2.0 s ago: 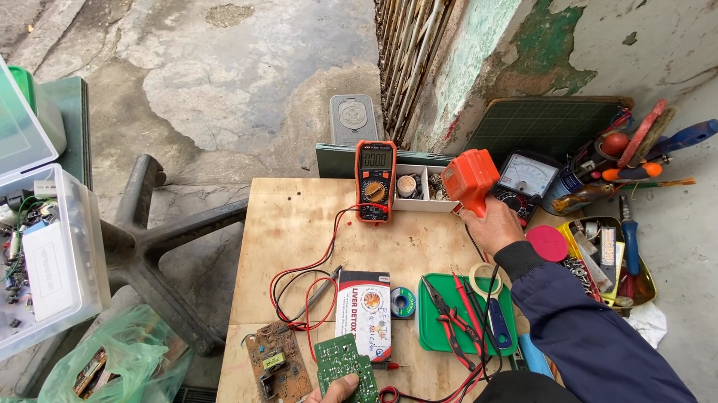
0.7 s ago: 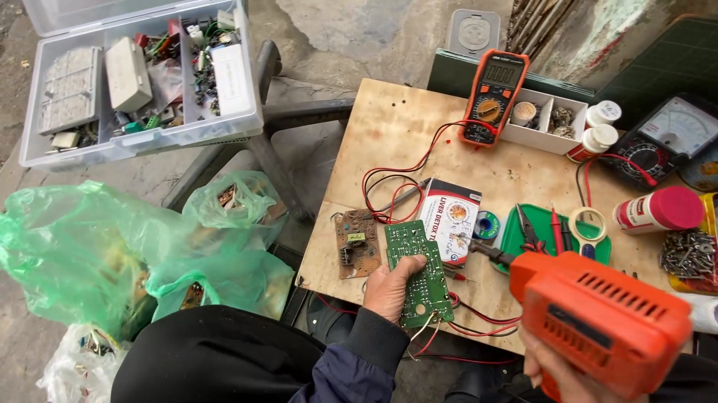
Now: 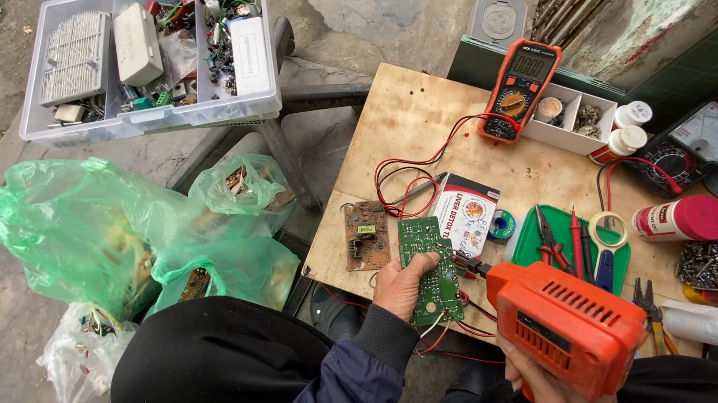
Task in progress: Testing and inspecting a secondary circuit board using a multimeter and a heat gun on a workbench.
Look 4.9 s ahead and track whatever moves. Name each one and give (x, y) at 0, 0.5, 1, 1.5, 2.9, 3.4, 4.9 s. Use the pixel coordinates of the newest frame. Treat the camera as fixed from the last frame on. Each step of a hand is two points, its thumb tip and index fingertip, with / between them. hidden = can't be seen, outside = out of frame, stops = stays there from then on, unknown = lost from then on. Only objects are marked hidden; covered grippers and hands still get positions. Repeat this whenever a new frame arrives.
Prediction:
right hand: (498, 335)/(517, 304) (501, 336)/(519, 299) (501, 339)/(511, 306) (501, 340)/(507, 314) (499, 343)/(510, 310) (503, 340)/(506, 347) (498, 345)/(502, 350)

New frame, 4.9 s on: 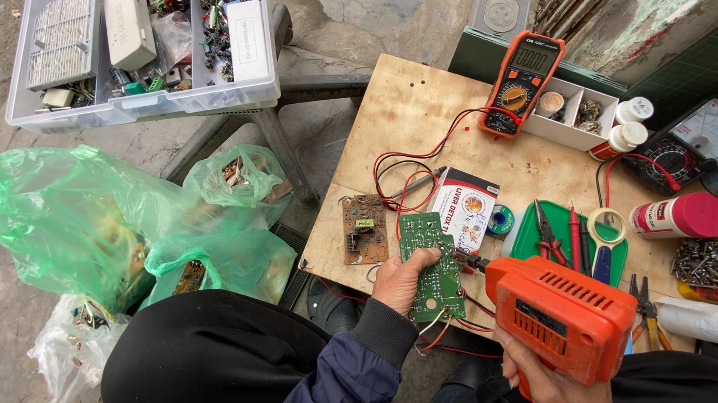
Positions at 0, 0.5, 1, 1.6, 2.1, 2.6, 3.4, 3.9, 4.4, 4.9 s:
orange soldering gun: (559, 316) (572, 321) outside outside outside outside stops
green circuit board with brown component side: (432, 265) (431, 267) (433, 273) (422, 256) (444, 266) (447, 271) (429, 269) (434, 268) stops
left hand: (435, 254)/(437, 248) (436, 254)/(430, 257) (439, 257)/(441, 257) (436, 275)/(433, 263) (455, 250)/(454, 253) (457, 258)/(454, 257) (438, 255)/(433, 254) (443, 256)/(441, 258) (449, 259)/(445, 259) (446, 257)/(447, 255)
right hand: (498, 341)/(502, 346) (513, 327)/(523, 312) outside outside/(689, 233) outside/(700, 227) outside outside (592, 238)/(600, 239) (573, 242)/(600, 239) (570, 249)/(597, 237)

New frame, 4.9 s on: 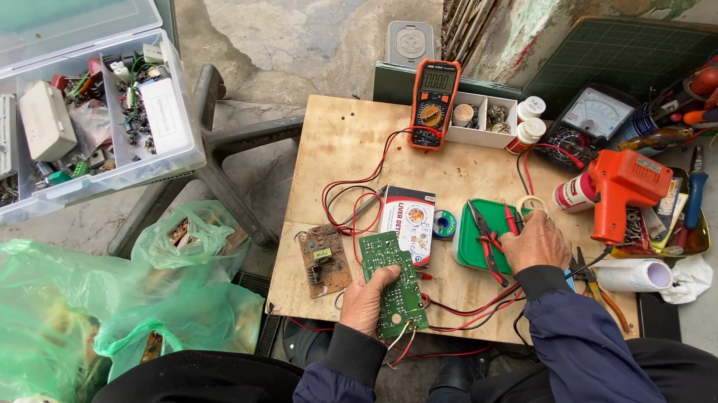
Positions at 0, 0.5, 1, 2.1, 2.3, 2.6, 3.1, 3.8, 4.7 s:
green circuit board with brown component side: (392, 283) (400, 280) (406, 259) (406, 247) (404, 252) stops
red and black multimeter probes: (514, 222) (518, 221) (492, 241) (420, 254) (415, 258) (411, 260) (408, 264) stops
left hand: (395, 270)/(398, 267) (404, 268)/(401, 256) (389, 245)/(391, 241) (389, 252)/(374, 239) (387, 258)/(378, 246) (385, 261)/(377, 249) stops
right hand: (509, 237)/(529, 221) (517, 233)/(526, 222) (495, 264)/(499, 245) (406, 270)/(408, 262) (399, 276)/(399, 282) (399, 279)/(401, 286) (396, 281)/(396, 288) stops

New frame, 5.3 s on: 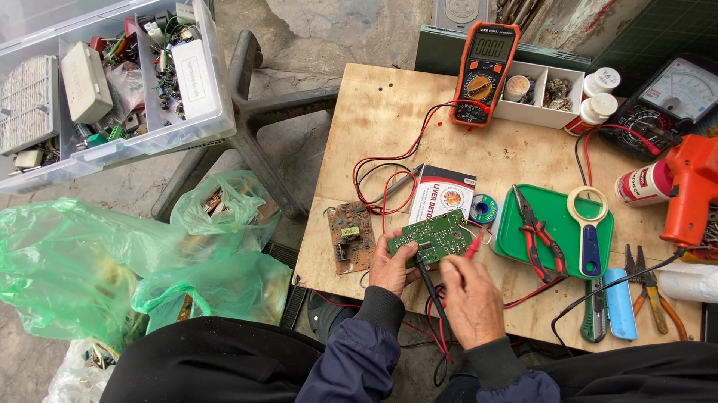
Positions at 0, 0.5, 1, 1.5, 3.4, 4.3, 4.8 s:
green circuit board with brown component side: (431, 238) (441, 242) (454, 244) (455, 244) (452, 232) (434, 234) (437, 232)
red and black multimeter probes: (447, 266) (445, 285) (451, 271) (452, 272) hidden (429, 262) (428, 263)
left hand: (415, 245)/(404, 234) (425, 246)/(416, 235) (435, 252)/(426, 239) (438, 254)/(432, 242) (436, 243)/(430, 229) (408, 243)/(406, 238) (409, 246)/(407, 237)
right hand: (449, 266)/(444, 260) (456, 265)/(460, 225) (455, 271)/(449, 244) (457, 271)/(449, 252) unknown

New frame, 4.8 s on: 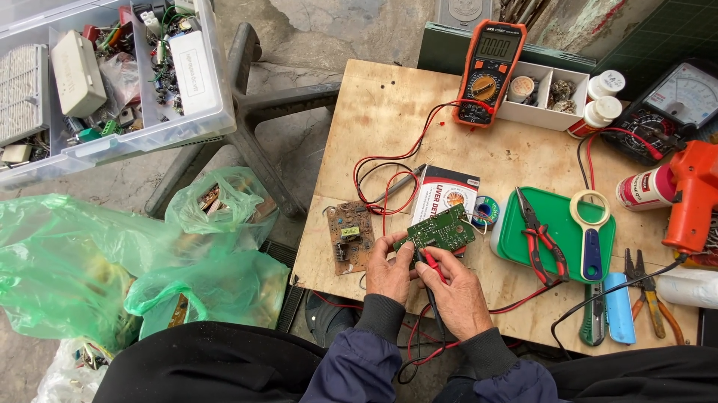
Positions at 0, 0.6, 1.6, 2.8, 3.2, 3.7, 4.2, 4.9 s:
red and black multimeter probes: (429, 264) (428, 264) (428, 265) (432, 283) (432, 284) (434, 284) (434, 285) (445, 286)
left hand: (409, 246)/(407, 237) (406, 247)/(405, 237) (416, 247)/(406, 238) (423, 250)/(414, 244) (423, 251)/(415, 245) (424, 252)/(416, 246) (425, 252)/(417, 246) (437, 256)/(433, 249)
right hand: (420, 267)/(420, 251) (421, 266)/(420, 248) (420, 268)/(419, 249) (433, 260)/(428, 272) (433, 259)/(428, 270) (434, 260)/(430, 271) (434, 259)/(430, 271) (450, 262)/(442, 269)

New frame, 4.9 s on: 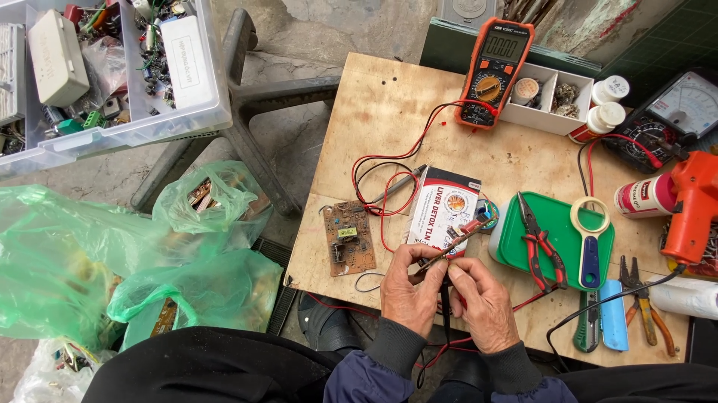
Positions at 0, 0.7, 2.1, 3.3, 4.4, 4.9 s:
green circuit board with brown component side: (454, 244) (480, 251) (479, 240) (424, 240) (437, 257) (445, 262)
red and black multimeter probes: (447, 293) (459, 309) (498, 303) (520, 305) (521, 290) (528, 291)
left hand: (440, 263)/(436, 257) (455, 279)/(446, 272) (448, 276)/(446, 268) (432, 251)/(415, 240) (459, 269)/(448, 249) (461, 273)/(449, 248)
right hand: (453, 270)/(443, 276) (468, 286)/(453, 285) (496, 264)/(483, 264) (502, 262)/(498, 266) (499, 263)/(486, 250) (494, 272)/(490, 264)

